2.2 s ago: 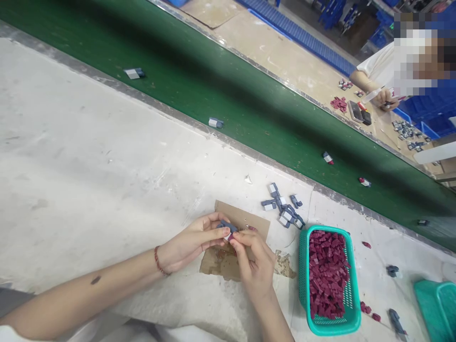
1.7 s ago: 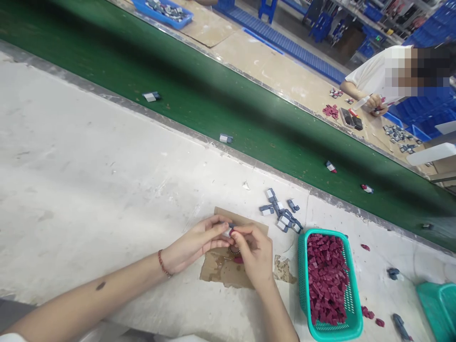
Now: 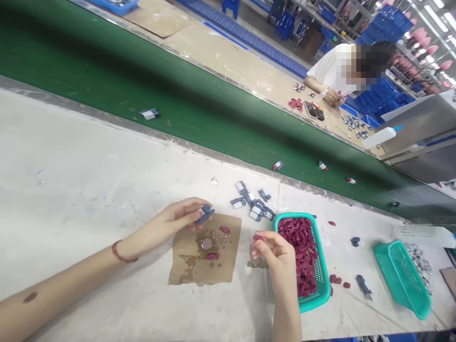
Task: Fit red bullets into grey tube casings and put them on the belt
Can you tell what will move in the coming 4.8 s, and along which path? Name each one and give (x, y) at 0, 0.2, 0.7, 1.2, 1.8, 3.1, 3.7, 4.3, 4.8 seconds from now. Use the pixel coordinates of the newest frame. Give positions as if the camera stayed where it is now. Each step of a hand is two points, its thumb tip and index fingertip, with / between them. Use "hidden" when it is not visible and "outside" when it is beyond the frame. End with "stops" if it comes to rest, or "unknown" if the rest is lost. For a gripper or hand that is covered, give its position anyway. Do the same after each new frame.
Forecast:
grey tube casing: (205, 215) (187, 218) (165, 209) (167, 217) (174, 224) (219, 135) stops
grey tube casing: (149, 114) (149, 114) (149, 114) (149, 114) (149, 114) (236, 146) (181, 183) (156, 206) (161, 216)
red bullet: (257, 238) (219, 227) (194, 239) (205, 231) (191, 229) (216, 130) stops
red bullet: hidden hidden hidden hidden hidden hidden (210, 245) (184, 240) (189, 229)
left hand: (211, 218)/(213, 212) (200, 225)/(201, 216) (190, 217)/(195, 208) (195, 230)/(197, 226) (196, 238)/(197, 239) (236, 150)/(239, 146) (201, 179)/(202, 189) (190, 215)/(193, 219) (196, 230)/(193, 222)
right hand: (256, 239)/(253, 235) (229, 236)/(221, 231) (208, 242)/(201, 253) (216, 234)/(213, 237) (203, 237)/(195, 243) (291, 238)/(285, 232) (226, 241)/(218, 243) (209, 241)/(201, 251) (216, 235)/(212, 237)

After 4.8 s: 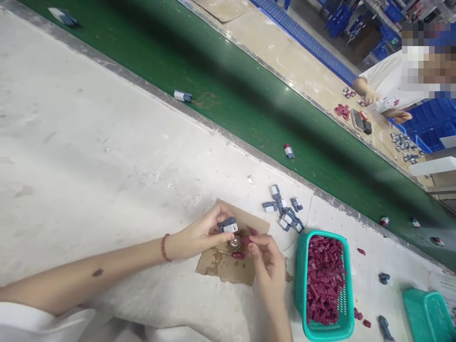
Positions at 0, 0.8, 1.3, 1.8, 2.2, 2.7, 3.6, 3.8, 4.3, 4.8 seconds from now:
grey tube casing: (229, 225) (233, 232) (232, 240) (263, 186) (308, 146) stops
grey tube casing: (182, 96) (182, 96) (182, 96) (182, 96) (255, 140) (255, 155) (228, 219) (226, 218) (229, 228) (232, 232)
red bullet: (246, 241) (238, 233) (240, 239) (276, 189) (304, 147) stops
red bullet: hidden hidden hidden hidden hidden (343, 281) (236, 245) (237, 242) (246, 242) (242, 235)
left hand: (235, 234)/(230, 223) (234, 233)/(221, 247) (233, 232)/(219, 245) (259, 183)/(255, 177) (254, 144)/(256, 132) (249, 150)/(247, 159) (233, 226)/(231, 216) (233, 224)/(235, 211) (232, 236)/(237, 229) (233, 242)/(239, 235)
right hand: (251, 242)/(246, 243) (241, 241)/(235, 241) (237, 239)/(232, 242) (292, 264)/(285, 255) (327, 263)/(317, 255) (335, 269)/(325, 257) (239, 246)/(228, 249) (239, 245)/(229, 250) (251, 241)/(245, 241) (241, 236)/(235, 239)

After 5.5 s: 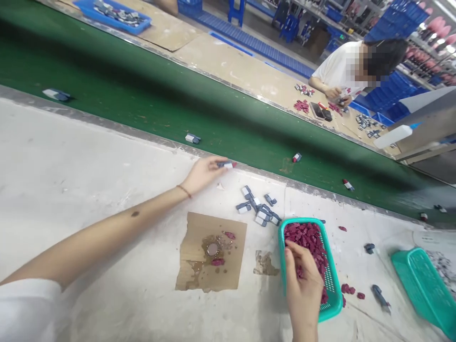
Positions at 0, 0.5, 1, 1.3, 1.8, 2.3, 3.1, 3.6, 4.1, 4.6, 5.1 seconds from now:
grey tube casing: (226, 164) (258, 159) stops
grey tube casing: (193, 139) (193, 139) (193, 139) (222, 150) (185, 211) (162, 219) (150, 223) (195, 232) (234, 155) stops
grey tube casing: (56, 95) (56, 95) (56, 95) (56, 95) (56, 95) (56, 95) (56, 95) (56, 95) (56, 95) (191, 141) (164, 189)
red bullet: (234, 164) hidden hidden hidden hidden hidden (306, 171) stops
red bullet: hidden hidden hidden (286, 255) (203, 249) (198, 243) (173, 235) (203, 247) (242, 157) stops
red bullet: hidden hidden hidden hidden hidden hidden hidden hidden hidden (262, 238) (196, 247)
left hand: (228, 169)/(230, 162) (241, 189)/(251, 191) (236, 174)/(243, 169) (224, 152)/(227, 150) (205, 219)/(206, 218) (194, 227)/(197, 222) (188, 229)/(191, 227) (214, 240)/(211, 229) (223, 153)/(226, 142) (200, 145)/(205, 142) (207, 190)/(210, 192)
right hand: (287, 252)/(283, 245) (296, 251)/(288, 249) (301, 252)/(296, 248) (289, 253)/(278, 242) (214, 249)/(208, 254) (214, 244)/(208, 248) (197, 247)/(186, 253) (214, 257)/(209, 255) (290, 237)/(286, 238) (266, 238)/(266, 236) (209, 241)/(209, 259)

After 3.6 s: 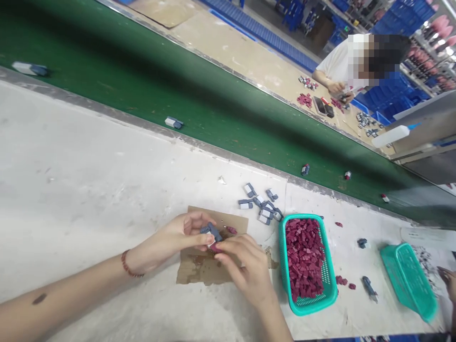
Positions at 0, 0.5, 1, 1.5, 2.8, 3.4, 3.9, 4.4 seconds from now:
grey tube casing: (211, 234) (356, 194) stops
grey tube casing: (173, 123) (173, 123) (201, 133) (204, 186) (211, 255) (238, 151) (309, 175) (309, 175)
grey tube casing: (30, 68) (30, 68) (30, 68) (30, 68) (30, 68) (30, 68) (121, 121) (174, 152)
red bullet: (214, 247) (254, 152) stops
red bullet: hidden hidden (270, 232) (207, 242) (217, 253) (247, 152) (315, 177) (315, 177)
red bullet: hidden hidden hidden hidden hidden hidden (302, 240) (215, 244)
left hand: (221, 237)/(216, 225) (226, 146)/(229, 135) (202, 137)/(207, 133) (211, 185)/(213, 187) (220, 250)/(223, 252) (237, 153)/(234, 144) (188, 133)/(191, 128) (183, 144)/(180, 149)
right hand: (221, 254)/(215, 252) (293, 234)/(288, 235) (272, 235)/(270, 232) (213, 237)/(212, 254) (219, 245)/(211, 258) (298, 228)/(294, 226) (295, 235)/(291, 230) (221, 239)/(218, 243)

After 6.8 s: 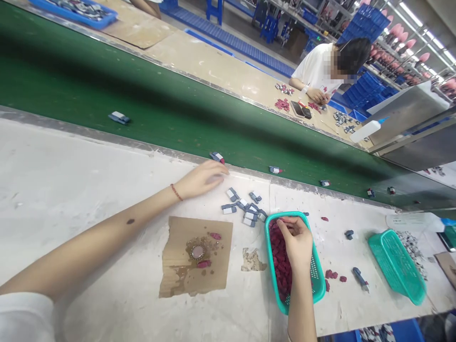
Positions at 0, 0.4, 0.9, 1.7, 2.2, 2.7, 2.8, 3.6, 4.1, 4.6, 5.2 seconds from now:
grey tube casing: (232, 195) (232, 198) (213, 186) (171, 227) (171, 237) (171, 241) (175, 240) (252, 164) stops
grey tube casing: (119, 118) (119, 118) (119, 118) (119, 118) (119, 118) (119, 118) (119, 118) (119, 118) (225, 152) (159, 204) (139, 224)
red bullet: hidden (265, 237) (194, 251) (178, 244) (178, 239) (175, 240) (178, 239) (258, 166) stops
red bullet: hidden hidden hidden hidden hidden hidden hidden hidden (253, 242) (176, 249) (183, 241)
left hand: (224, 179)/(229, 177) (226, 197)/(231, 198) (209, 191)/(216, 185) (180, 220)/(188, 217) (181, 236)/(195, 230) (188, 240)/(196, 238) (191, 239)/(198, 240) (243, 162)/(248, 156) (229, 148)/(229, 154) (193, 210)/(197, 200) (183, 233)/(190, 223)
right hand: (279, 219)/(281, 223) (269, 232)/(268, 232) (204, 247)/(206, 263) (194, 241)/(195, 259) (199, 233)/(197, 242) (192, 237)/(187, 248) (193, 236)/(188, 248) (280, 229)/(275, 230) (258, 238)/(253, 239) (192, 247)/(190, 259) (200, 235)/(200, 250)

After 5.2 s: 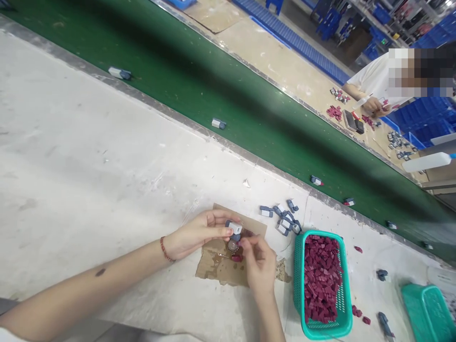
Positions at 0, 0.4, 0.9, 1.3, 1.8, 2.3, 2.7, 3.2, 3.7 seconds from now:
grey tube casing: (234, 229) (234, 237) (236, 243) (260, 204) (318, 185) stops
grey tube casing: (219, 123) (219, 123) (219, 123) (219, 123) (268, 157) (270, 159) (238, 212) (228, 227) (231, 233)
red bullet: (241, 243) (249, 242) (252, 246) (287, 213) (327, 187) stops
red bullet: hidden hidden hidden hidden hidden (284, 260) (239, 248) (230, 242) (232, 239)
left hand: (238, 234)/(239, 222) (238, 248)/(234, 236) (237, 250)/(235, 243) (261, 208)/(252, 196) (269, 163)/(276, 155) (269, 158)/(271, 159) (241, 217)/(235, 209) (229, 230)/(227, 221) (232, 226)/(233, 230)
right hand: (245, 237)/(241, 250) (257, 234)/(251, 252) (251, 238)/(245, 254) (319, 260)/(310, 252) (321, 262)/(314, 262) (291, 251)/(283, 264) (242, 244)/(243, 258) (232, 240)/(229, 257) (236, 236)/(238, 252)

